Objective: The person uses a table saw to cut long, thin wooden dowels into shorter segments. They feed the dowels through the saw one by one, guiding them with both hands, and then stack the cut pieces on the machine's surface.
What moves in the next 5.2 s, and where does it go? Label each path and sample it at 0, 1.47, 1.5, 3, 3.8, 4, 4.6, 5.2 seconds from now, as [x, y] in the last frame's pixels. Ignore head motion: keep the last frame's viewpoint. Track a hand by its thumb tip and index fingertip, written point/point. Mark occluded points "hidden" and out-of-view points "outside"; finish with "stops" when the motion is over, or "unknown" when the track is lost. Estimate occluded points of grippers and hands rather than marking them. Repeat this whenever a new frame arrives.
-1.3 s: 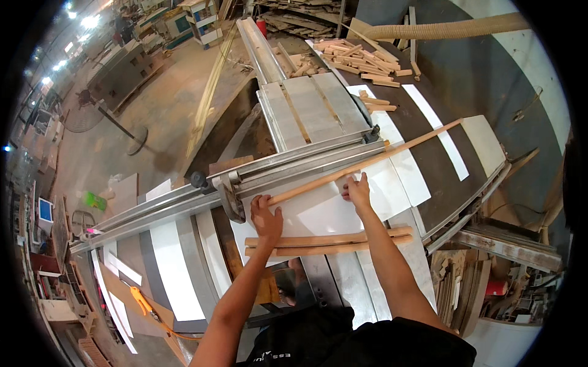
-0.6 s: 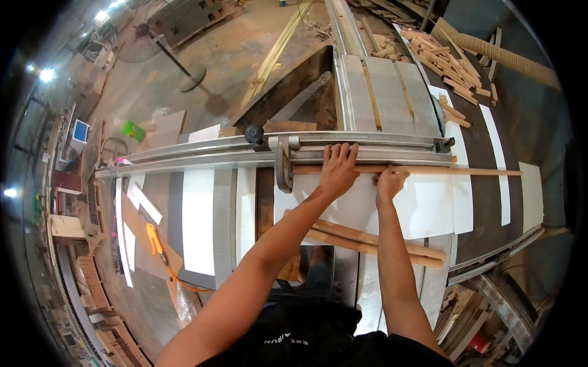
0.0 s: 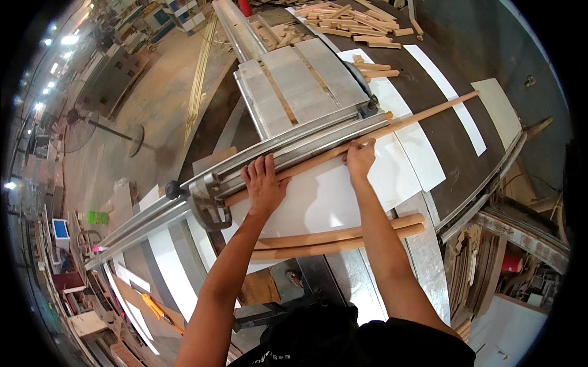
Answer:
wooden dowel: [363, 140] [372, 136] [373, 136] [437, 110] [452, 142] [456, 144] [447, 138] [404, 162]
short wooden dowel: hidden hidden hidden [314, 161] [310, 163] [311, 161] [310, 164] [309, 207]
sliding saw table with metal fence: [280, 154] [312, 141] [312, 140] [311, 138] [303, 143] [304, 141] [298, 147] [294, 151]
left hand: [288, 179]/[272, 155] [340, 157]/[323, 130] [340, 157]/[323, 130] [339, 157]/[323, 129] [340, 153]/[324, 127] [341, 152]/[326, 125] [336, 158]/[330, 131] [345, 245]/[329, 201]
right hand: [353, 142]/[371, 141] [418, 123]/[420, 112] [418, 123]/[420, 112] [419, 125]/[421, 114] [433, 163]/[437, 146] [439, 163]/[445, 145] [434, 155]/[440, 134] [364, 189]/[378, 166]

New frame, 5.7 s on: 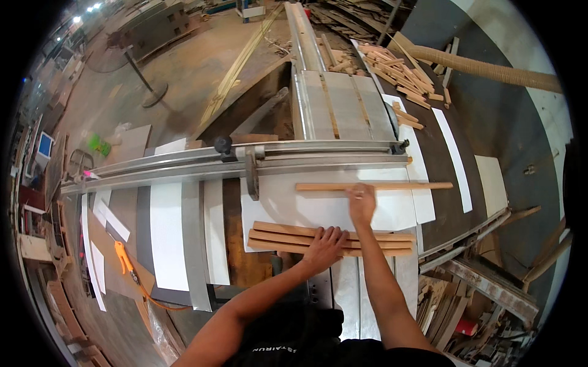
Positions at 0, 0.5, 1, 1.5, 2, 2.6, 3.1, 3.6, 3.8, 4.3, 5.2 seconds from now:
wooden dowel: [375, 186] [376, 176] [360, 176] [349, 176] [352, 176] [355, 173] [358, 172] [357, 172] [355, 173] [353, 172] [334, 172]
sliding saw table with metal fence: [322, 154] [322, 154] [322, 154] [322, 154] [329, 156] [334, 155] [337, 154] [337, 155] [336, 156] [336, 155] [330, 155]
left hand: [340, 256]/[345, 232] [329, 189]/[323, 159] [322, 185]/[320, 156] [322, 180]/[322, 155] [316, 181]/[316, 156] [340, 179]/[335, 153] [340, 178]/[333, 154] stops
right hand: [349, 190]/[355, 186] [370, 175]/[381, 176] [354, 175]/[361, 175] [339, 173]/[346, 178] [381, 170]/[392, 175] [376, 169]/[390, 174] [376, 167]/[389, 172] [376, 167]/[375, 171] [376, 167]/[377, 172] [374, 167]/[386, 171] [371, 165]/[382, 169]

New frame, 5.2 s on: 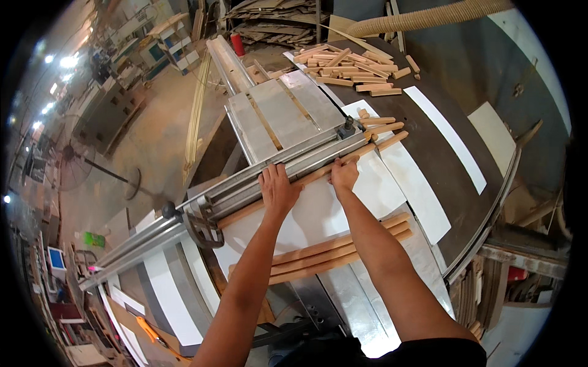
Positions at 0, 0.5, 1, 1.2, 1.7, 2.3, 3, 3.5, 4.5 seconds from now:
wooden dowel: [300, 183] [301, 184] [301, 189] [312, 206] [334, 260] [381, 297] [417, 343] [422, 357] [419, 360]
short wooden dowel: [322, 247] [322, 247] [322, 247] [322, 247] [335, 264] [379, 299] [408, 350] [415, 364] outside
bunch of short wooden dowels: [323, 261] [323, 261] [323, 261] [323, 261] [334, 278] [374, 314] [406, 364] outside outside
left hand: [301, 186]/[286, 170] [305, 185]/[289, 168] [304, 193]/[287, 171] [314, 213]/[303, 185] [342, 294]/[333, 252] [382, 324]/[384, 298] [415, 362]/[422, 342] outside/[421, 359] outside/[415, 364]
right hand: [337, 160]/[354, 159] [343, 158]/[343, 168] [345, 167]/[363, 165] [363, 190]/[376, 187] [368, 347]/[395, 336] [376, 342]/[391, 332] outside outside outside

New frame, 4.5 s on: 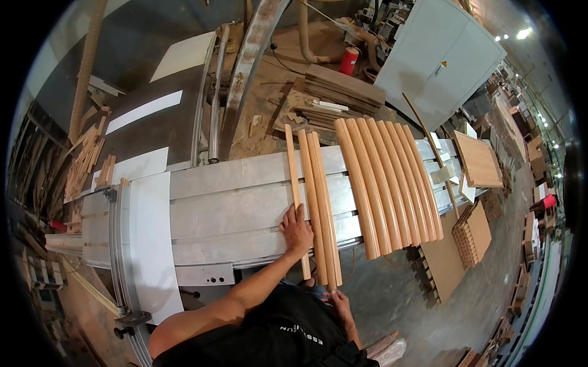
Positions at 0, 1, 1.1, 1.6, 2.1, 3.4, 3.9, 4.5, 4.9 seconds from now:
wooden dowel: [297, 200] [303, 204] [303, 204] [300, 203] [329, 192] [330, 193] [343, 194] hidden hidden
bunch of short wooden dowels: [324, 209] [323, 206] [324, 205] [325, 203] [345, 195] [348, 193] [356, 193] hidden hidden
left hand: [306, 222]/[300, 204] [308, 222]/[300, 204] [308, 219]/[299, 200] [306, 218]/[300, 201] [329, 207]/[325, 188] [328, 209]/[332, 191] [350, 214]/[349, 195] [378, 280]/[375, 275] [385, 278]/[379, 277]
right hand: [331, 291]/[326, 290] [334, 276]/[320, 282] [335, 276]/[323, 281] [339, 277]/[326, 275] [368, 268]/[355, 259] [383, 251]/[378, 244] [344, 337]/[334, 339] [353, 343]/[345, 341] [351, 355]/[345, 352]

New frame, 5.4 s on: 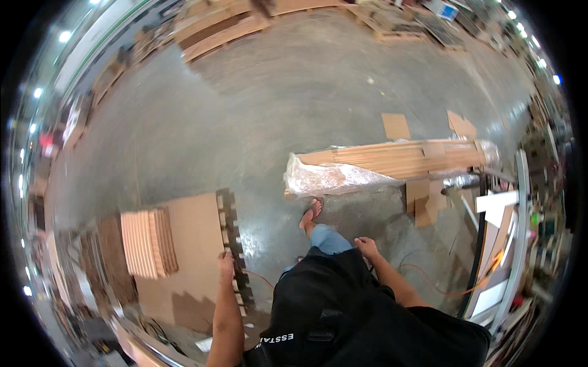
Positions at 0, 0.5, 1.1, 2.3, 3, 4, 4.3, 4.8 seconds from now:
long wooden dowel: hidden hidden hidden [355, 155] [362, 162] [366, 151] [373, 144] [404, 140]
left hand: [229, 251]/[231, 251] [257, 187]/[256, 192] [286, 143]/[282, 146] [304, 177]/[299, 175] [304, 182]/[295, 179] [296, 152]/[293, 148] [291, 139]/[286, 138] [294, 164]/[289, 161]
right hand: [355, 239]/[356, 241] [351, 228]/[349, 233] [313, 238]/[311, 244] [291, 215]/[309, 224] [295, 212]/[310, 223] [288, 212]/[303, 225] [289, 208]/[305, 221] [315, 181]/[306, 186]

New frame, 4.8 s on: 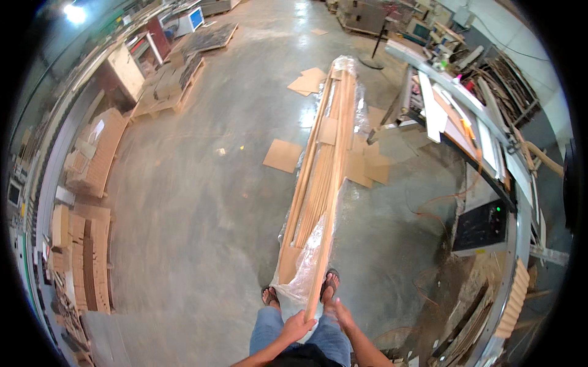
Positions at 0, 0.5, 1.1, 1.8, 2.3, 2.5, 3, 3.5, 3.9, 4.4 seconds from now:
long wooden dowel: [334, 188] [373, 227] [373, 300] [414, 318] [471, 243] [483, 230] [504, 219] [506, 194] [509, 177] [502, 172]
left hand: [316, 321]/[307, 321] [340, 335]/[332, 332] [372, 315]/[367, 318] [421, 295]/[415, 306] [477, 216]/[473, 227] [487, 207]/[486, 217] [490, 180]/[492, 185] [491, 171]/[494, 174] [496, 157]/[497, 160] [487, 154]/[487, 159]
right hand: [334, 301]/[330, 305] [347, 366]/[352, 365] outside outside [479, 364]/[481, 362] [492, 356]/[493, 352] [514, 306]/[519, 299] [519, 231]/[524, 227] [520, 199]/[522, 203] [515, 186]/[515, 187]

